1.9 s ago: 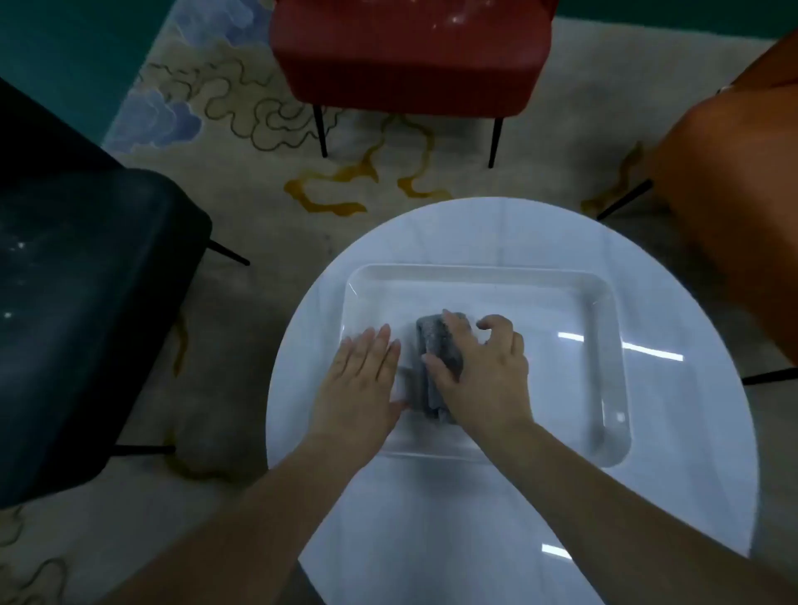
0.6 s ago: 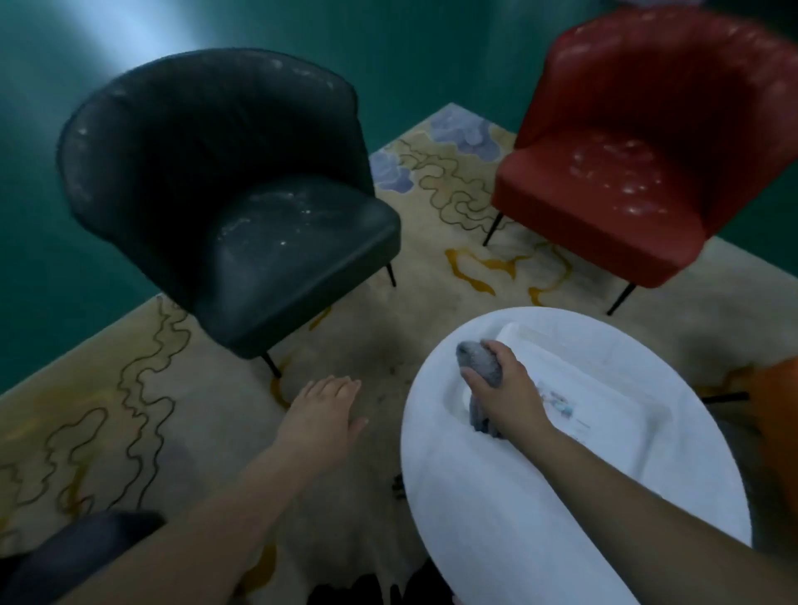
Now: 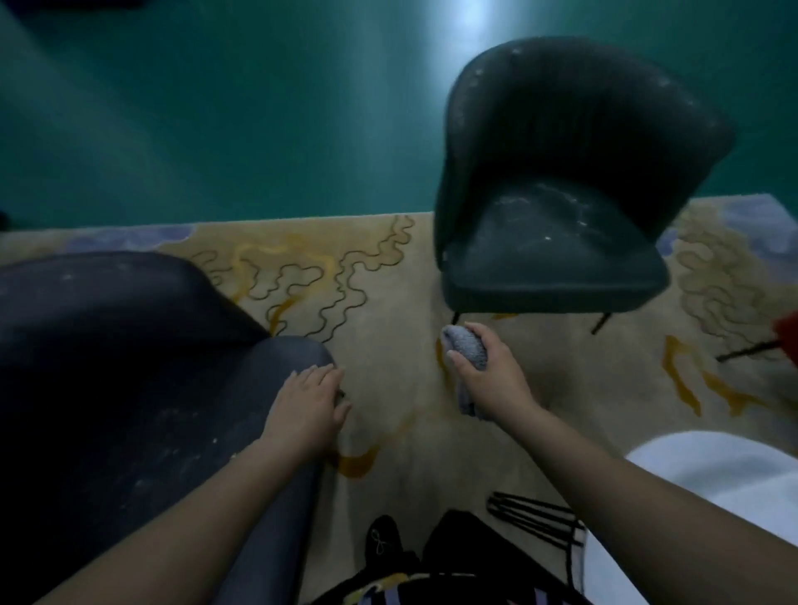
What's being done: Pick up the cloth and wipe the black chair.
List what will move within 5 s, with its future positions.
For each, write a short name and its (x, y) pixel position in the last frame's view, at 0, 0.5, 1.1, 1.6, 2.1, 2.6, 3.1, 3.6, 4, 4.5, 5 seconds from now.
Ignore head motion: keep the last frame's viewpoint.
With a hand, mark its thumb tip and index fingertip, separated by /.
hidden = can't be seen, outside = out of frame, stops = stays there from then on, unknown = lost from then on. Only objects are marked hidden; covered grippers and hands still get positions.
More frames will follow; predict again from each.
gray cloth: (465, 358) (285, 334) (215, 423) (184, 538) (127, 547) (113, 559) (109, 564) (75, 531) (81, 509) (92, 480) (113, 464)
left hand: (351, 396)/(342, 361) (202, 439)/(167, 423) (179, 570)/(135, 584) outside outside (165, 604)/outside (151, 586)/(110, 604) (132, 565)/(88, 584) (131, 554)/(89, 569) (135, 531)/(92, 541) (141, 514)/(100, 523)
right hand: (449, 348)/(462, 322) (270, 339)/(264, 316) (210, 432)/(189, 413) (188, 545)/(158, 522) (144, 548)/(106, 546) (138, 548)/(99, 563) (137, 538)/(105, 571) (92, 511)/(56, 531) (95, 501)/(64, 507) (93, 484)/(88, 476) (110, 465)/(104, 460)

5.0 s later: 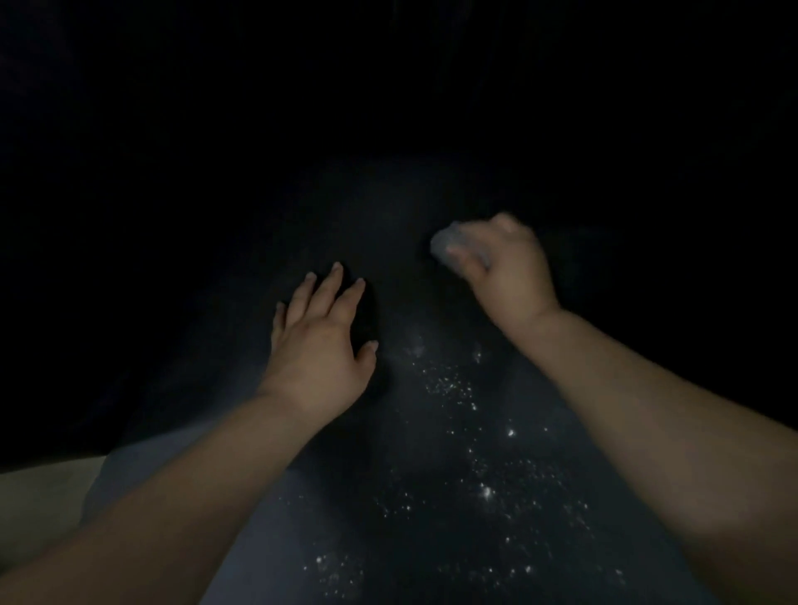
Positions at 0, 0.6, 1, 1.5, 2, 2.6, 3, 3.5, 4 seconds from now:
gray cloth: (453, 246) (478, 342) (515, 324) (414, 366) (357, 356) (323, 301) (543, 312) (615, 361) (665, 436)
left hand: (375, 336)/(357, 271) (397, 337)/(377, 278) (385, 347)/(371, 285) (340, 377)/(320, 306) (321, 392)/(302, 331) (310, 384)/(286, 325) (377, 396)/(366, 328) (417, 384)/(416, 327) (416, 399)/(414, 338)
right hand: (453, 246)/(458, 227) (478, 352)/(475, 316) (518, 338)/(520, 299) (409, 380)/(400, 350) (354, 372)/(354, 320) (326, 301)/(317, 267) (545, 318)/(549, 284) (618, 363)/(632, 332) (669, 444)/(691, 417)

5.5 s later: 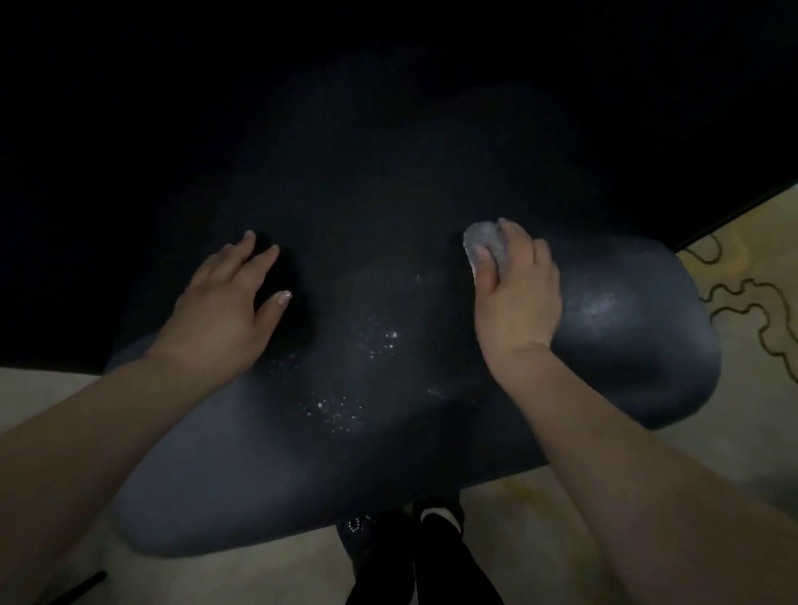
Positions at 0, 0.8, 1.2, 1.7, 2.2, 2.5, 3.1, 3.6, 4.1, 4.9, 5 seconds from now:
gray cloth: (484, 247) (347, 229) (271, 296) (242, 348) (253, 348) (311, 304) (328, 363) (280, 380) (501, 302) (393, 334) (395, 322)
left hand: (284, 295)/(272, 245) (226, 327)/(204, 280) (217, 344)/(191, 296) (245, 381)/(190, 318) (267, 423)/(195, 329) (272, 429)/(199, 334) (270, 428)/(200, 335) (281, 424)/(209, 336) (324, 420)/(256, 318) (373, 416)/(330, 302) (371, 414)/(330, 301)
right hand: (481, 251)/(504, 222) (348, 240)/(342, 195) (275, 309)/(260, 269) (249, 358)/(223, 329) (261, 365)/(230, 337) (313, 309)/(300, 268) (335, 379)/(322, 335) (271, 396)/(277, 350) (495, 302)/(512, 271) (394, 349)/(398, 313) (401, 338)/(395, 302)

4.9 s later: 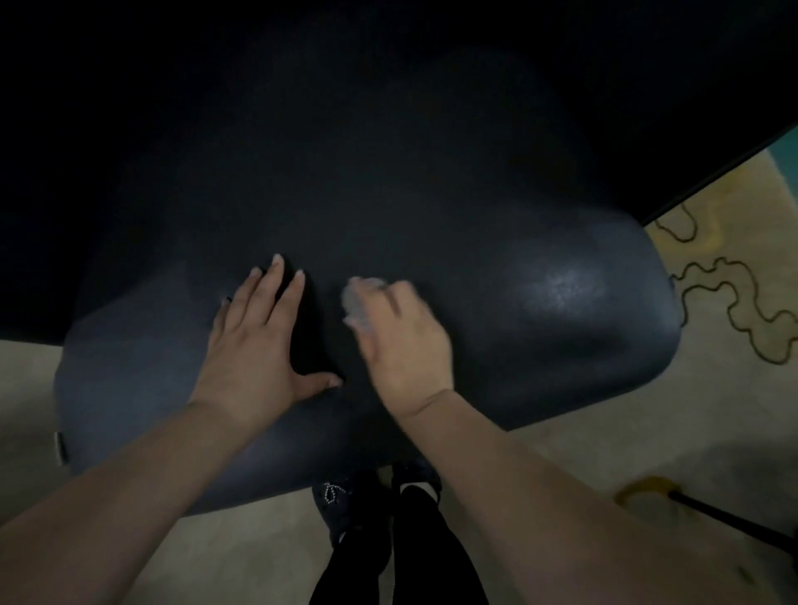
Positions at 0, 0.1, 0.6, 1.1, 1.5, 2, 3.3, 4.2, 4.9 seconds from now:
gray cloth: (358, 302) (361, 291) (387, 267) outside hidden hidden hidden hidden hidden
left hand: (339, 384)/(295, 271) (337, 382)/(295, 269) (312, 325)/(260, 227) unknown
right hand: (359, 317)/(364, 281) (366, 307)/(361, 271) (383, 274)/(388, 246) outside unknown

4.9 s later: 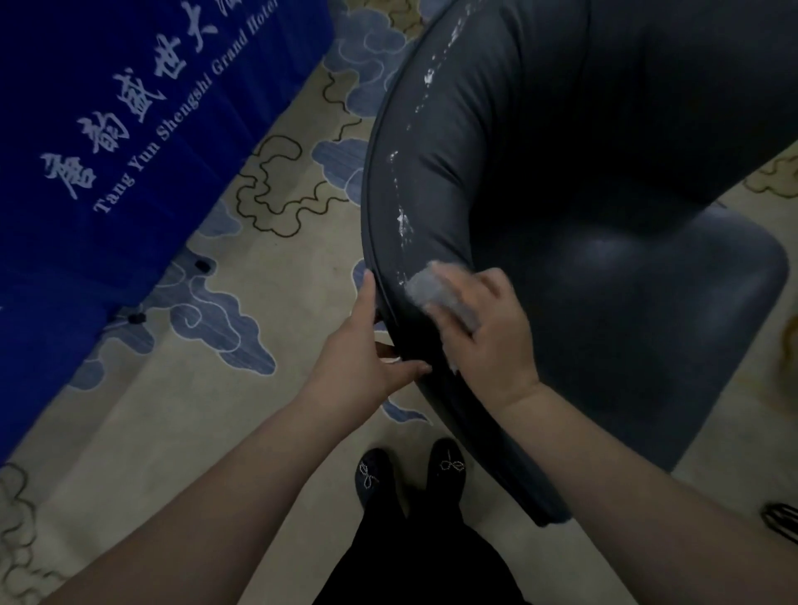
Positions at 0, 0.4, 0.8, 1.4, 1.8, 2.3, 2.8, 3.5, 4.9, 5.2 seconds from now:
gray cloth: (436, 299) (417, 266) (401, 233) (390, 187) (411, 112) (425, 69) (460, 8) outside outside outside
left hand: (426, 366)/(372, 263) (425, 354)/(373, 256) (411, 290)/(376, 207) (391, 240)/(375, 151) (400, 198)/(381, 108) (410, 160)/(403, 75) (428, 112)/(433, 31) (444, 59)/outside outside outside
right hand: (427, 305)/(430, 264) (409, 277)/(406, 234) (406, 242)/(392, 210) (388, 194)/(382, 169) (404, 119)/(414, 87) (427, 69)/(421, 52) (460, 3)/outside (472, 1)/outside outside outside

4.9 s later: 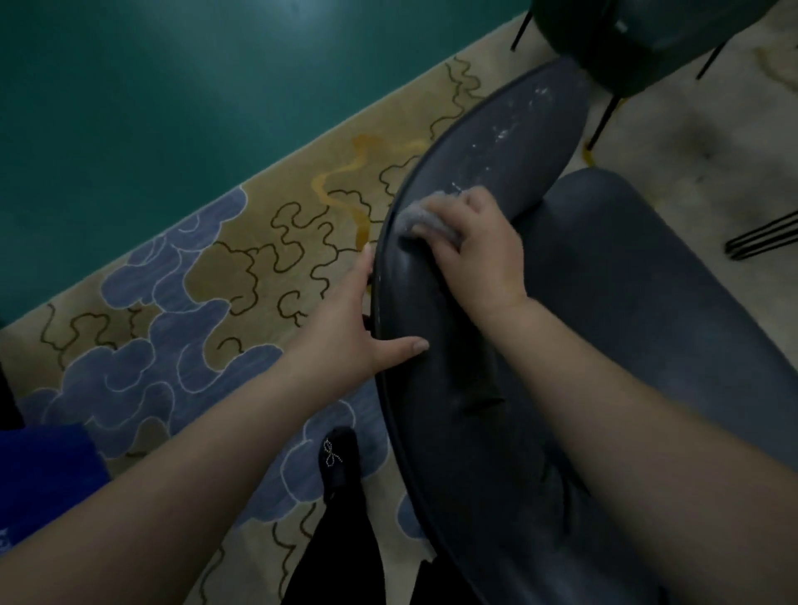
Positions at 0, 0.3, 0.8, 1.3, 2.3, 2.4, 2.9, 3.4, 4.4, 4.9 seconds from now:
gray cloth: (425, 221) (444, 175) (478, 132) (524, 83) (597, 71) (599, 87) (603, 96) (583, 118) outside outside
left hand: (428, 344)/(370, 236) (422, 308)/(389, 199) (440, 247)/(410, 155) (479, 187)/(455, 111) (545, 133)/(531, 73) (545, 134)/(530, 70) (545, 133)/(531, 67) (539, 135)/(531, 71) outside outside
right hand: (420, 226)/(420, 209) (432, 177)/(440, 165) (467, 131)/(472, 117) (514, 77)/(521, 66) (592, 58)/(589, 54) (598, 74)/(589, 79) (597, 84)/(597, 76) (585, 111)/(582, 107) outside outside

